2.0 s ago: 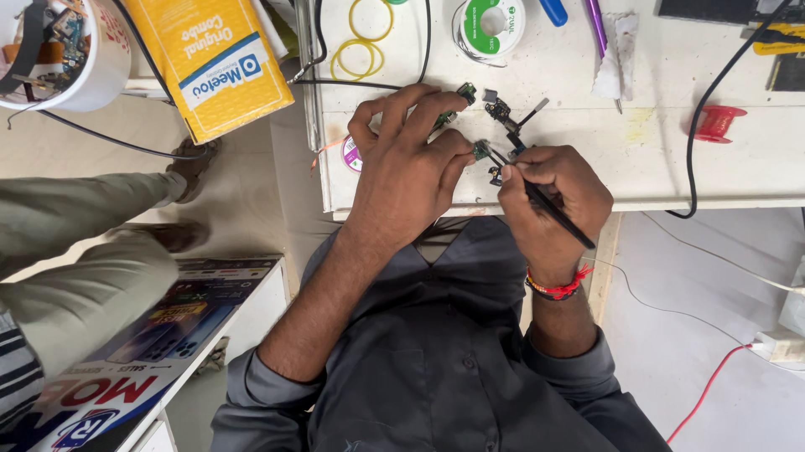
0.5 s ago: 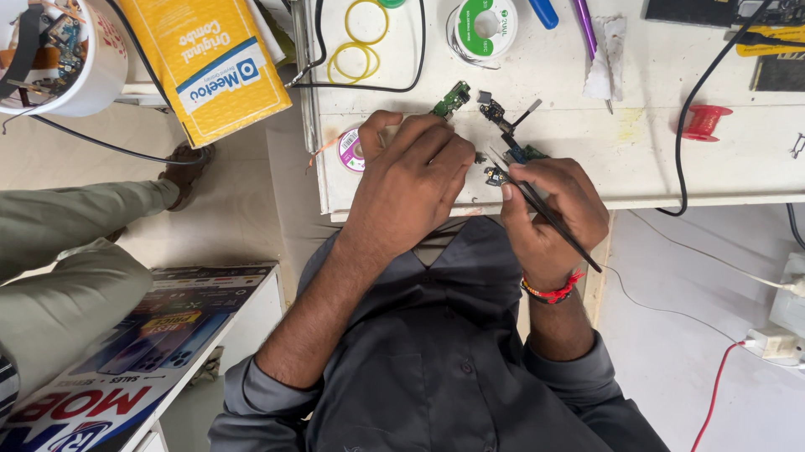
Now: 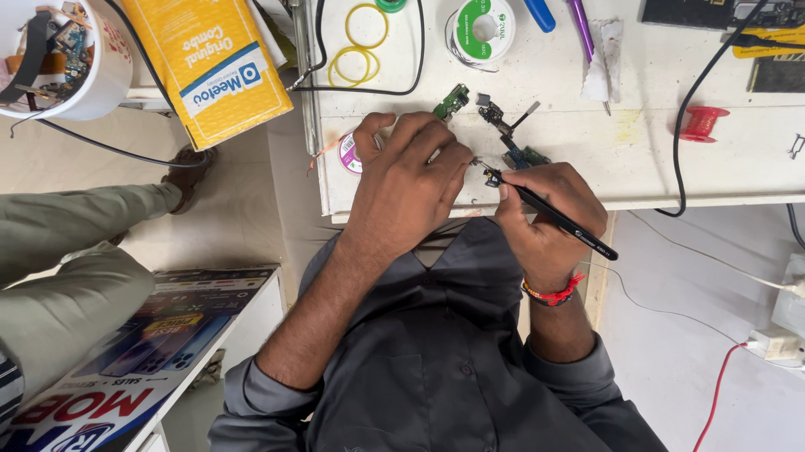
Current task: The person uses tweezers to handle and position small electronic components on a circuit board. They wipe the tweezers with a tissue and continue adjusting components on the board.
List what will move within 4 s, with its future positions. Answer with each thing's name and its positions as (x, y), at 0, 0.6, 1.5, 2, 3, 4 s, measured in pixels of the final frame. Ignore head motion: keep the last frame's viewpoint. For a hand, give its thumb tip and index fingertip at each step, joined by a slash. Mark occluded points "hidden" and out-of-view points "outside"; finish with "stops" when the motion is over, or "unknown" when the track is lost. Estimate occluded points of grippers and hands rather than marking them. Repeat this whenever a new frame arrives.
black tweezers: (551, 213) (535, 217) (531, 218) (554, 201) (571, 159) (573, 154)
left hand: (464, 169)/(462, 158) (461, 174)/(463, 160) (459, 177)/(464, 161) (458, 178)/(472, 164) (464, 169)/(468, 158) (455, 164)/(474, 141)
right hand: (500, 180)/(512, 172) (489, 183)/(499, 176) (486, 184)/(493, 172) (493, 192)/(494, 171) (506, 178)/(517, 151) (513, 158)/(516, 154)

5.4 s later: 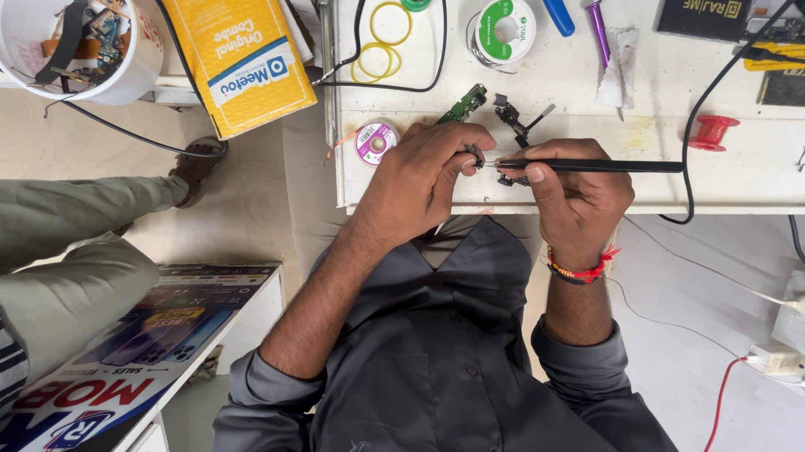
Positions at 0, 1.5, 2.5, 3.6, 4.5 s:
black tweezers: (589, 164) (584, 161) (575, 131) (592, 126) (604, 106)
small green circuit board: (475, 154) (456, 138) (455, 123) (471, 129) (477, 131)
left hand: (463, 156)/(484, 142) (449, 147)/(457, 130) (459, 137)/(461, 117) (479, 147)/(486, 115) (489, 155)/(501, 120)
right hand: (534, 161)/(539, 151) (510, 154)/(523, 146) (500, 125)/(507, 124) (512, 137)/(522, 126) (530, 128)/(538, 119)

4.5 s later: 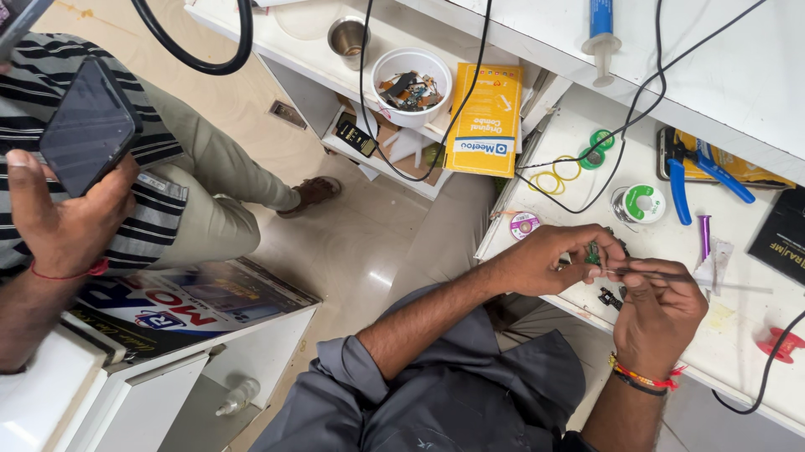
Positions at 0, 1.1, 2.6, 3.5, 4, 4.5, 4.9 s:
black tweezers: (689, 279) (687, 303) (667, 341) (694, 340) (661, 319) (672, 328) (677, 341)
small green circuit board: (592, 254) (600, 256) (603, 253) (595, 228) (600, 239) hidden hidden
left hand: (593, 273)/(615, 254) (599, 279)/(629, 258) (600, 271)/(621, 253) (598, 245)/(612, 223) (599, 241)/(605, 235) (607, 257)/(617, 245) (608, 248)/(639, 244)
right hand: (629, 271)/(635, 267) (634, 284)/(645, 277) (629, 290)/(642, 291) (636, 296)/(647, 298) (619, 286)/(632, 276) (644, 285)/(656, 283) (651, 299)/(658, 296)

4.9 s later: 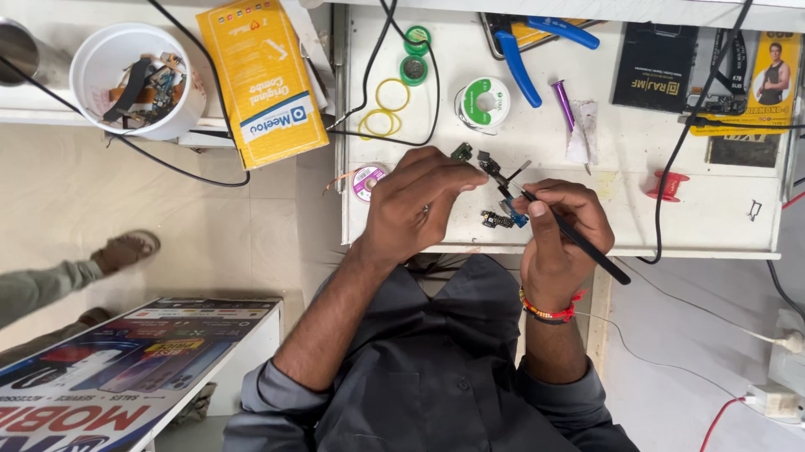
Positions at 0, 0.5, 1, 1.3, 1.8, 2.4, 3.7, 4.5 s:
black tweezers: (572, 234) (565, 233) (564, 235) (540, 243) (530, 244) (531, 243) stops
left hand: (465, 174)/(485, 161) (478, 202)/(483, 170) (458, 191)/(428, 184) (467, 202)/(425, 167) (467, 199)/(430, 159) (468, 197)/(430, 163) (465, 194)/(451, 157) (463, 197)/(449, 164)
right hand: (535, 200)/(542, 194) (530, 200)/(536, 195) (524, 201)/(531, 194) (503, 217)/(513, 206) (498, 218)/(508, 210) (501, 214)/(508, 208) (499, 228)/(507, 213) (495, 238)/(505, 218)

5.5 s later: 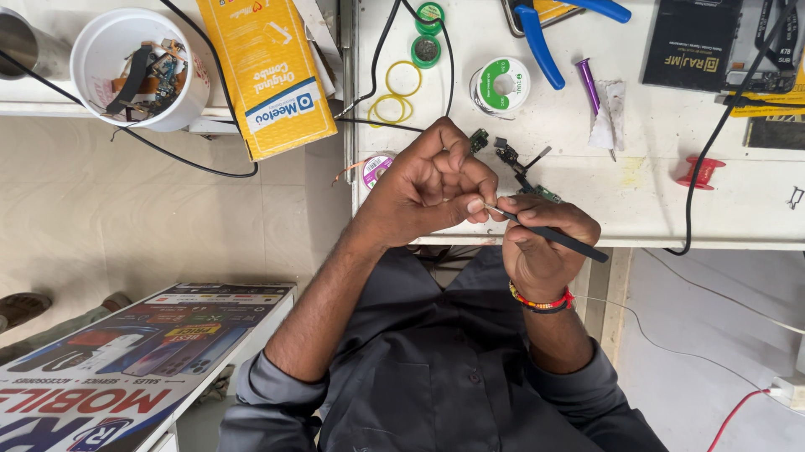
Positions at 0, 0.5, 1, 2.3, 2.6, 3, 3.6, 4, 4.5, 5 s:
black tweezers: (547, 232) (550, 233) (545, 243) (545, 250) (546, 252) (546, 249) (563, 233) (563, 252) (529, 226) (540, 216)
small dark circuit board: (437, 198) (437, 198) (437, 198) (437, 198) (437, 198) (437, 198) (437, 198) (437, 198) (437, 198) (442, 180)
left hand: (480, 198)/(458, 169) (481, 203)/(461, 169) (482, 204)/(456, 176) (483, 218)/(459, 181) (484, 221)/(459, 186) (489, 227)/(467, 188) (444, 173)/(421, 142) (416, 200)/(386, 213) (425, 219)/(414, 192) (430, 192)/(430, 194)
right hand: (519, 239)/(525, 216) (523, 242)/(528, 219) (518, 242)/(528, 227) (524, 261)/(529, 240) (524, 263)/(533, 241) (527, 258)/(536, 237) (541, 224)/(548, 208) (522, 232)/(531, 220) (509, 223)/(525, 200) (525, 209)/(540, 199)

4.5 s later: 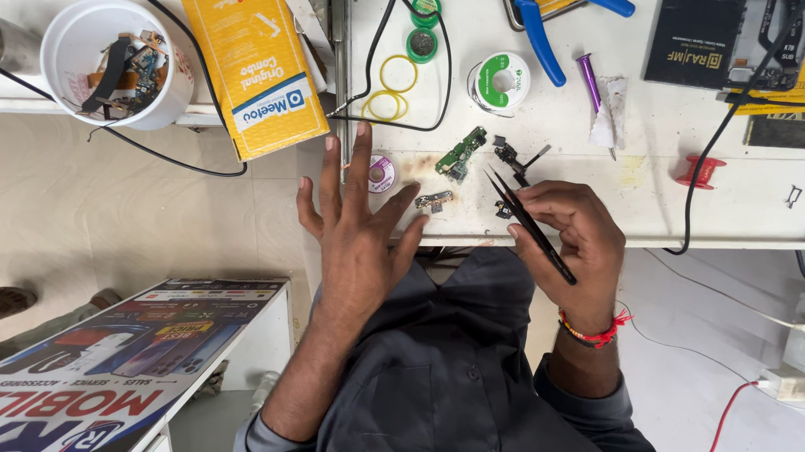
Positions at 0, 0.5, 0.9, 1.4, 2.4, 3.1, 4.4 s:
black tweezers: (532, 227) (544, 218) (508, 221) (509, 223) (550, 196) (531, 209) (521, 215)
small dark circuit board: (434, 201) (443, 181) (444, 175) (444, 174) (457, 190) (456, 191) (455, 174)
left hand: (424, 219)/(413, 191) (429, 192)/(429, 194) (429, 183)/(428, 189) (430, 189)/(428, 184) (449, 199)/(441, 185) (443, 205)/(437, 192) (446, 195)/(438, 184)
right hand: (512, 224)/(528, 201) (528, 211)/(543, 200) (492, 213)/(503, 205) (488, 212)/(497, 206) (533, 184)/(547, 180) (517, 200)/(519, 194) (501, 205)/(504, 197)

